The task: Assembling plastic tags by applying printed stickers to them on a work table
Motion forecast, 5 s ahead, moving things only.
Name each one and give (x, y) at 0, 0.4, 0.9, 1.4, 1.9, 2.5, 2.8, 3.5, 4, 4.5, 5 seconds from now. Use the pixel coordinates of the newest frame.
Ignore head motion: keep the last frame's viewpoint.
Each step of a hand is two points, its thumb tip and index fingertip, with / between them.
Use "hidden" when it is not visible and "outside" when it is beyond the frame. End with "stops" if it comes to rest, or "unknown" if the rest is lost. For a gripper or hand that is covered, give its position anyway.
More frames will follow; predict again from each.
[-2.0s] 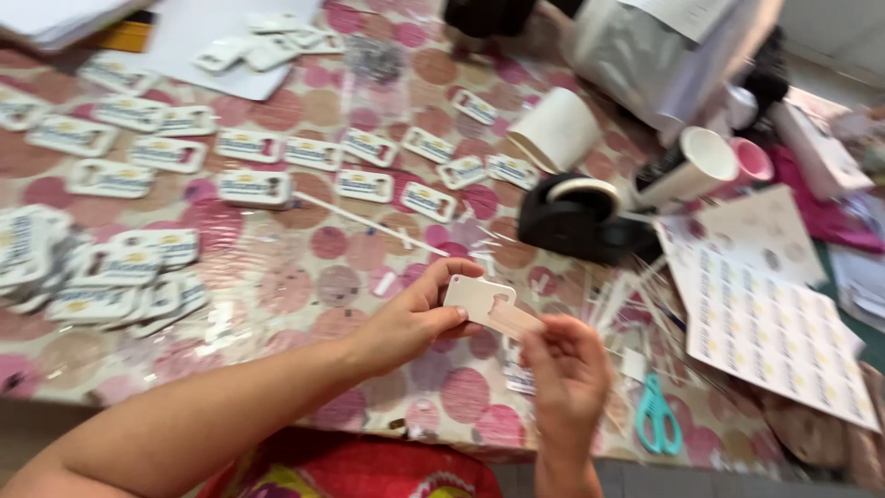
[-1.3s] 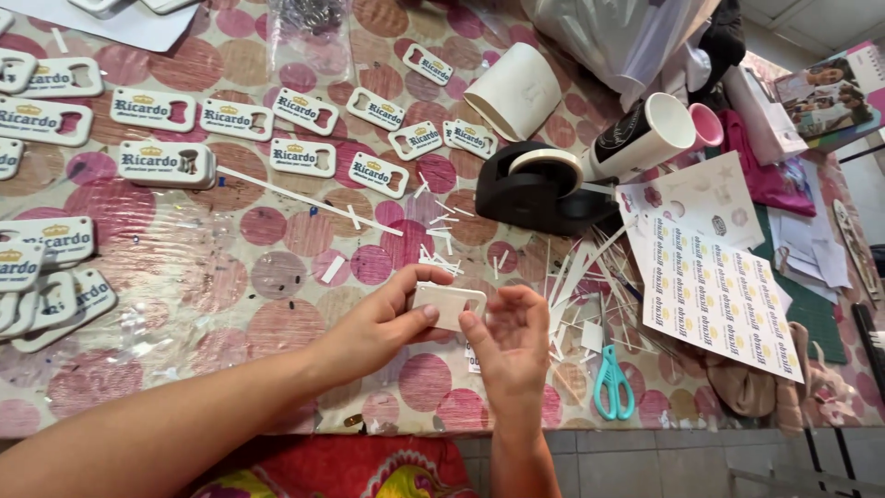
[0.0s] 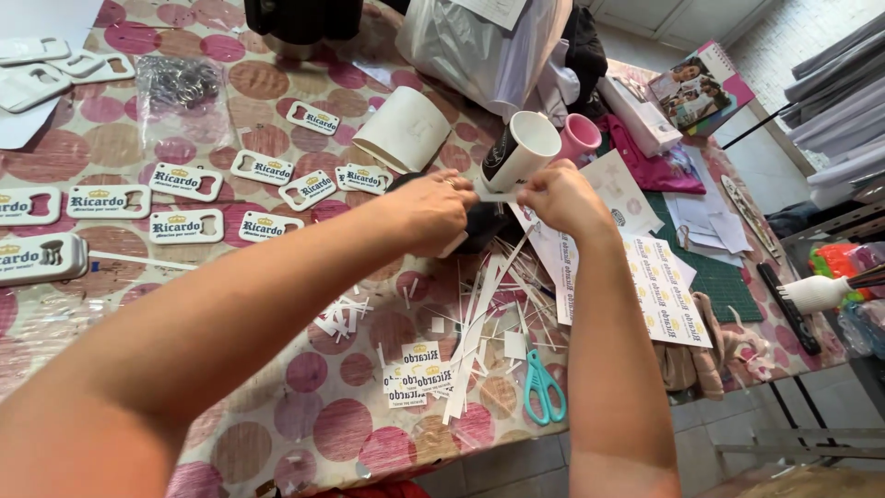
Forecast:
white plastic bottle-opener tag: (454, 243) (466, 250) (487, 234) (343, 311) (334, 323) stops
short piece of tape: (506, 195) (518, 195) (537, 194) (391, 245) (376, 262) (385, 260) (378, 261) (381, 263) stops
left hand: (447, 238)/(450, 228) (461, 242)/(457, 236) (477, 240)/(471, 237) (326, 326)/(333, 298) (309, 329)/(318, 306) stops
right hand: (522, 200)/(525, 197) (509, 207)/(510, 207) (517, 219)/(545, 200) (352, 313)/(396, 246) (335, 322)/(376, 263) (368, 307)/(385, 263) (351, 315)/(378, 260) (346, 322)/(383, 263) (343, 324)/(380, 264) (345, 324)/(380, 265) (370, 312)/(385, 266)

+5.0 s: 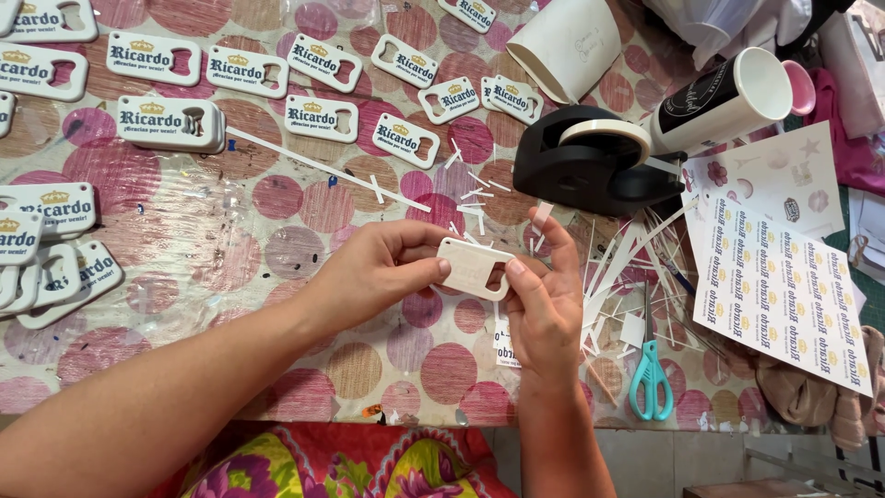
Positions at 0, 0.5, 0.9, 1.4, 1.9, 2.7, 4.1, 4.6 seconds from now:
white plastic bottle-opener tag: (476, 268) (477, 269) (478, 270) (477, 271) (477, 271) (469, 243) (476, 253) (463, 273)
small printed paper label: (469, 268) (470, 269) (471, 270) (470, 271) (470, 271) (463, 245) (469, 257) (455, 277)
short piece of tape: (542, 213) (540, 214) (540, 214) (541, 213) (540, 215) (496, 248) hidden hidden
left hand: (447, 268)/(466, 246) (449, 272)/(464, 248) (448, 273)/(462, 249) (446, 274)/(460, 251) (444, 274)/(461, 250) (449, 251)/(460, 225) (456, 257)/(462, 235) (457, 273)/(462, 258)
right hand: (514, 264)/(539, 215) (485, 272)/(536, 208) (487, 272)/(537, 211) (486, 271)/(537, 211) (487, 272)/(537, 213) (491, 277)/(497, 250) (462, 292)/(461, 289) (470, 289)/(465, 268)

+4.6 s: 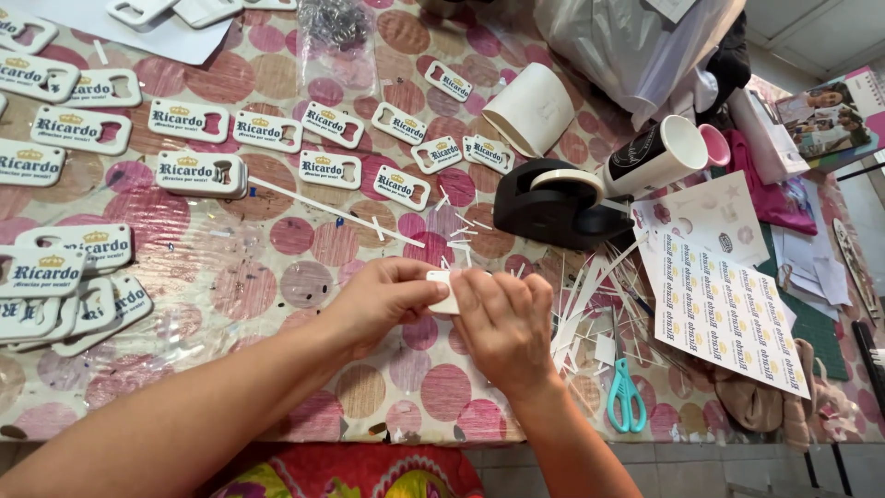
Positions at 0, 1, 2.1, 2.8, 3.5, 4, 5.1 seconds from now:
white plastic bottle-opener tag: (449, 290) (291, 79) (178, 19) (178, 19) (178, 19) (178, 19) hidden
white plastic bottle-opener tag: (36, 271) (36, 271) (36, 271) (46, 261) (49, 235) (57, 204) (458, 324)
small printed paper label: (444, 292) (283, 77) hidden hidden hidden hidden hidden
left hand: (444, 290)/(448, 279) (278, 82)/(275, 58) (91, 123)/(108, 104) (19, 291)/(37, 232) (7, 261)/(66, 217) (73, 243)/(111, 198) (466, 335)/(456, 298)
right hand: (458, 298)/(454, 280) (512, 282)/(514, 266) (503, 280)/(512, 267) (505, 282)/(512, 269) (506, 284)/(514, 269) (508, 284)/(515, 268) (543, 389)/(536, 358)

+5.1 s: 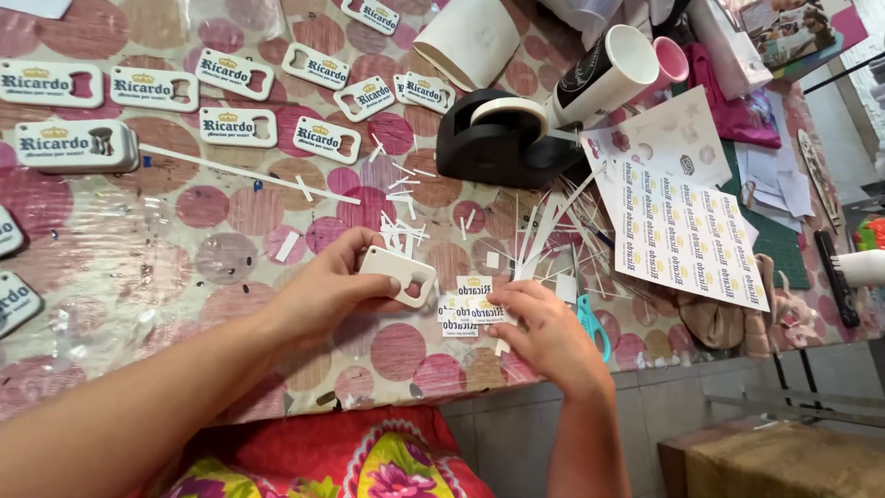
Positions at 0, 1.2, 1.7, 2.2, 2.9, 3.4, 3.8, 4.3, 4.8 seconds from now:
white plastic bottle-opener tag: (397, 277) (404, 271) (403, 266) (399, 261) stops
small printed paper label: (483, 311) (406, 276) (401, 266) (397, 263) stops
left hand: (402, 286)/(390, 250) (399, 295)/(411, 249) (396, 284)/(404, 230) (390, 272)/(405, 226) (388, 270)/(404, 227) stops
right hand: (497, 332)/(488, 302) (415, 284)/(425, 293) (419, 270)/(460, 245) (422, 266)/(459, 249) (430, 262)/(458, 250) (418, 273)/(455, 249) (419, 269)/(455, 250) (419, 268)/(456, 250) (426, 267)/(455, 249)

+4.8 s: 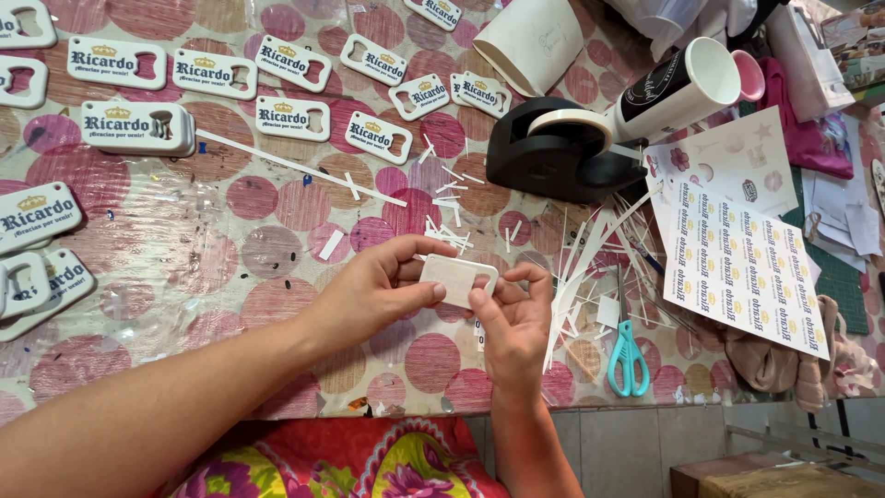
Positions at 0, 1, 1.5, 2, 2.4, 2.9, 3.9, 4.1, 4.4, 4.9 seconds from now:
white plastic bottle-opener tag: (458, 282) (460, 284) (477, 287) (559, 188) (578, 193) (601, 199) (551, 240) (552, 244) (551, 248) (554, 257)
small printed paper label: (449, 281) (455, 282) (472, 286) (557, 188) hidden hidden (543, 242) (542, 245) (542, 248) (547, 257)
short piece of tape: hidden hidden hidden (618, 136) (654, 157) (674, 159) (547, 243) (547, 248) (546, 247) hidden
left hand: (444, 293)/(457, 252) (444, 286)/(462, 255) (466, 300)/(469, 292) (564, 171)/(564, 171) (583, 185)/(579, 178) (618, 181)/(614, 175) (541, 261)/(554, 260) (542, 263)/(559, 262) (549, 266)/(558, 260) (545, 260)/(527, 278)
right hand: (479, 291)/(511, 274) (467, 292)/(510, 278) (487, 307)/(546, 274) (622, 146)/(617, 151) (684, 160)/(680, 166) (685, 169)/(679, 165) (548, 253)/(543, 254) (548, 251)/(542, 255) (548, 252)/(544, 274) (544, 293)/(561, 281)

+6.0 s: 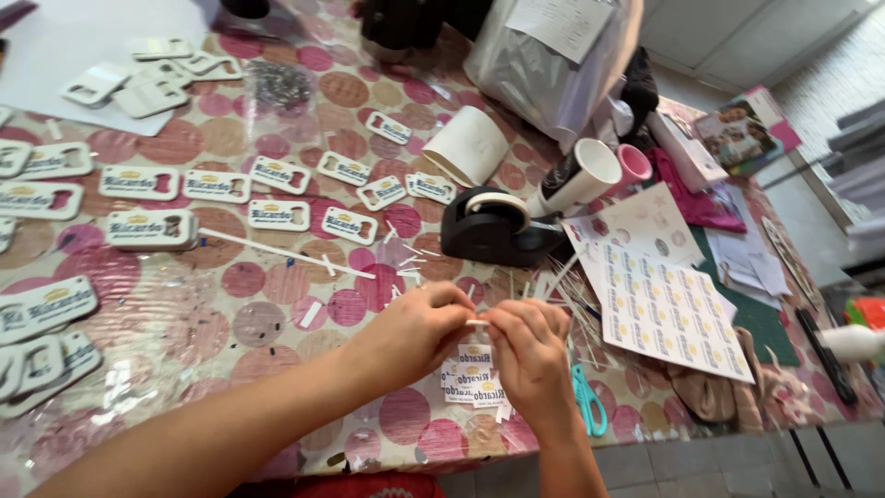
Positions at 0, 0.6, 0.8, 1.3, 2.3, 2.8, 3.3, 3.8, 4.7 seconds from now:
white plastic bottle-opener tag: (473, 322) (297, 345) (289, 343) (363, 216) (254, 229) (102, 82) hidden hidden hidden
white plastic bottle-opener tag: (47, 307) (47, 307) (47, 307) (47, 307) (47, 307) (47, 307) (48, 304) (224, 335) (451, 360)
small printed paper label: hidden (291, 346) (281, 343) (357, 215) (248, 225) hidden hidden hidden hidden
small printed paper label: hidden (487, 392) (487, 392) (487, 392) (487, 392) (487, 392) (487, 392) (487, 392) (522, 377)
left hand: (475, 330)/(469, 327) (278, 356)/(284, 367) (274, 349)/(278, 333) (357, 210)/(353, 200) (229, 221)/(250, 206) (94, 74)/(77, 87) (81, 341)/(81, 291) (203, 355)/(239, 277) (428, 378)/(438, 335)
right hand: (491, 326)/(485, 315) (521, 354)/(521, 342) (527, 361)/(528, 348) (516, 366)/(517, 352) (511, 365)/(517, 356) (518, 362)/(521, 349) (513, 357)/(520, 344) (522, 377)/(525, 365) (537, 380)/(530, 370)

